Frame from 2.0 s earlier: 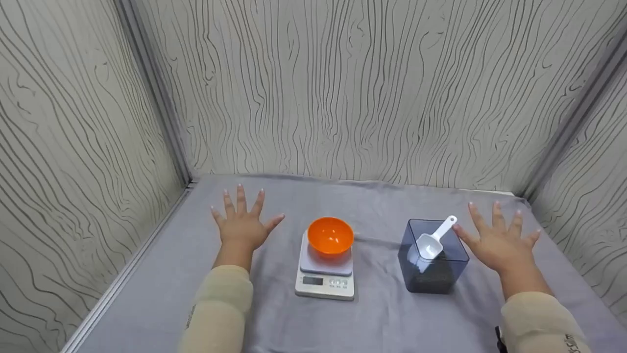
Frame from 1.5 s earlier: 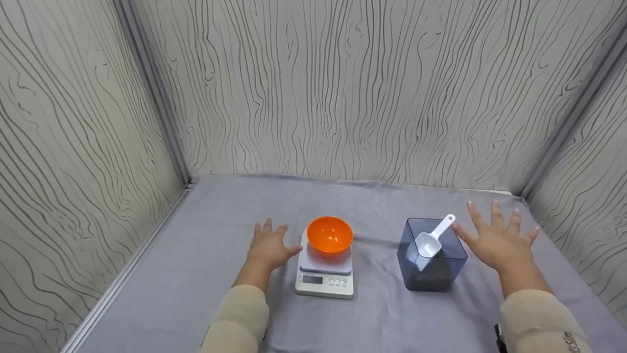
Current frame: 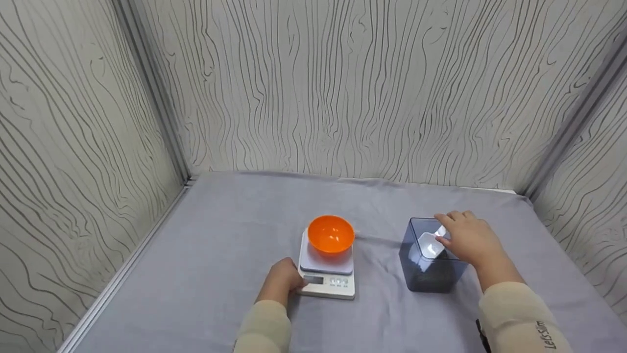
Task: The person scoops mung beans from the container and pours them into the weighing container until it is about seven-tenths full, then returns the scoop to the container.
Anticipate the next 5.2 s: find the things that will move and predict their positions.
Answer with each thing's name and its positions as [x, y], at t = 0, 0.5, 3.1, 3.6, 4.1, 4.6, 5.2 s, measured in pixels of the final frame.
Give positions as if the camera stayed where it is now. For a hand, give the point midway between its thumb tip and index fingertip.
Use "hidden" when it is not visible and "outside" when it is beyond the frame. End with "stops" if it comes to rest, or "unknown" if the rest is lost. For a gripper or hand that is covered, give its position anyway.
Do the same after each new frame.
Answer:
white plastic scoop: [433, 242] [434, 243] [425, 250] [437, 252] [440, 251] [448, 248] [454, 238]
right hand: [443, 235] [448, 248] [438, 258] [452, 254] [458, 252] [469, 250] [477, 248]

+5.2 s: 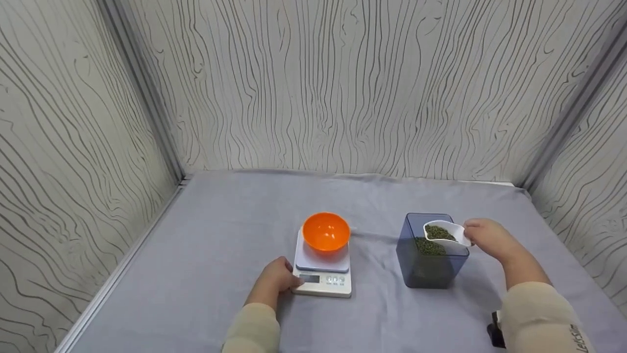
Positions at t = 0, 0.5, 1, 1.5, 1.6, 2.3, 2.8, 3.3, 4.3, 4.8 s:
white plastic scoop: [451, 233] [417, 217] [365, 222] [347, 227] [346, 226] [338, 226] [372, 216] [437, 222] [428, 245] [425, 245]
right hand: [475, 243] [442, 225] [392, 228] [370, 235] [370, 233] [360, 226] [397, 219] [460, 226] [441, 246] [436, 252]

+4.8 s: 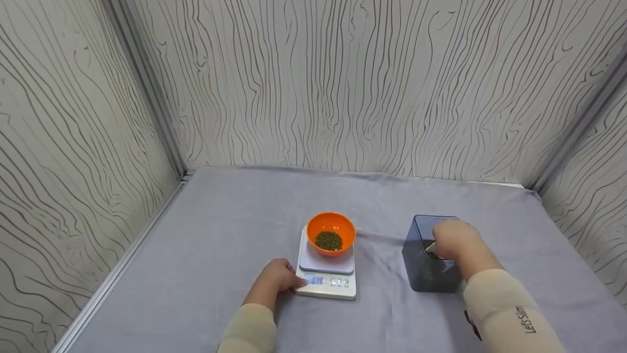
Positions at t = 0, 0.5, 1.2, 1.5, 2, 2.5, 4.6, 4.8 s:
white plastic scoop: [432, 248] [432, 248] [438, 250] [440, 249] [442, 250] [444, 249] [452, 227] [430, 217]
right hand: [444, 256] [445, 255] [455, 255] [458, 253] [465, 256] [466, 257] [479, 239] [458, 229]

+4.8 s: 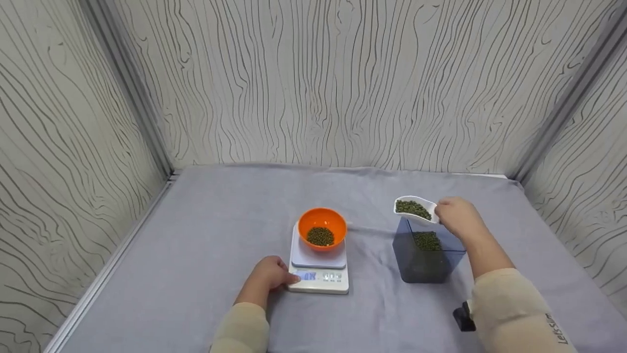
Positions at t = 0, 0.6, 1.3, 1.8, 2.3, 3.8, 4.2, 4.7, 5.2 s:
white plastic scoop: [419, 210] [353, 225] [338, 217] [334, 215] [364, 206] [422, 241] [417, 242] [417, 236] [423, 233]
right hand: [446, 221] [377, 229] [361, 220] [358, 220] [390, 214] [437, 246] [432, 248] [433, 245] [441, 244]

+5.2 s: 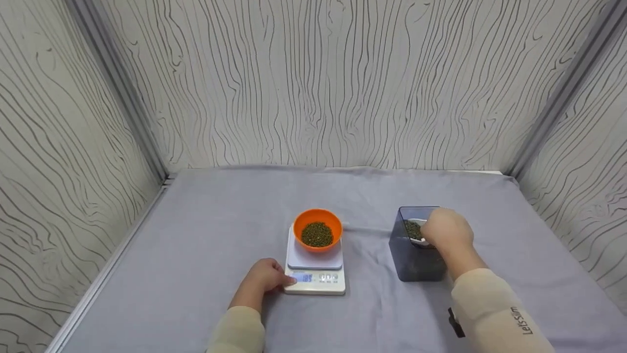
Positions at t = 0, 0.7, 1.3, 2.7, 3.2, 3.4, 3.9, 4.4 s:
white plastic scoop: [418, 231] [426, 232] hidden [342, 220] [332, 224] [328, 220] [329, 222] [392, 200]
right hand: [437, 242] [451, 243] unknown

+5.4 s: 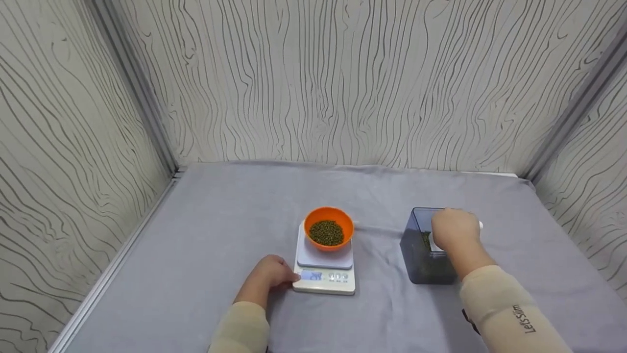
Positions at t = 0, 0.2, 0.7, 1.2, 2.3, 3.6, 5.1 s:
white plastic scoop: [434, 241] [429, 241] [426, 239] [434, 240] [444, 240] [450, 228] [355, 221]
right hand: [450, 241] [443, 246] [442, 246] [448, 243] [468, 244] [480, 241] [379, 231]

